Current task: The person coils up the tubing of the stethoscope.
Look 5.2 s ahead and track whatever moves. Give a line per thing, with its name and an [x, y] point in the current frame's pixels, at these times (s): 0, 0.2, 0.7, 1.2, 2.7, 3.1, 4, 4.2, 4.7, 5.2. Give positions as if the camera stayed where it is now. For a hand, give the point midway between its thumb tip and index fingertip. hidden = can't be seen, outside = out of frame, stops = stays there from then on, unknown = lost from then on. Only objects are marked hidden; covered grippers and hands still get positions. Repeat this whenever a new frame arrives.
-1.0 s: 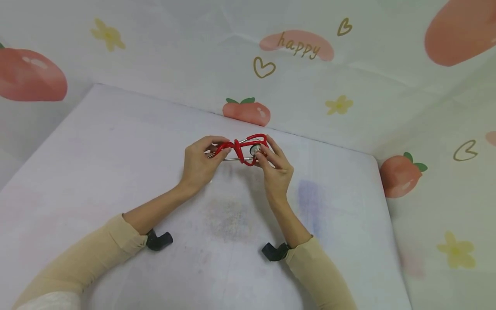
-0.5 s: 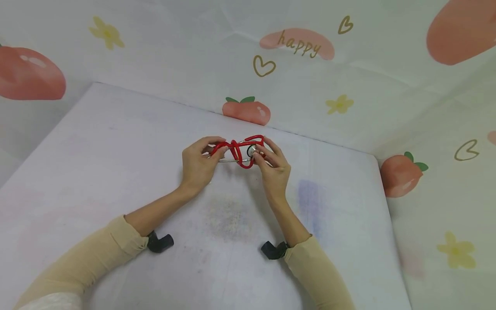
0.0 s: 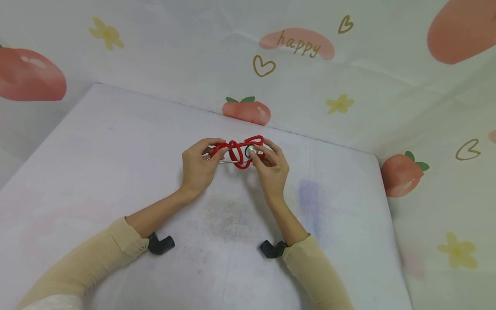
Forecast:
red stethoscope: [236, 152] [235, 152] [234, 154] [238, 152] [241, 156] [242, 156] [243, 158] [244, 159] stops
left hand: [223, 145] [223, 145] [221, 145] [226, 146] [229, 150] [230, 149] [230, 152] stops
right hand: [251, 150] [251, 151] [249, 152] [252, 151] [257, 148] [257, 149] [257, 152] [257, 155] [260, 156] [263, 158]

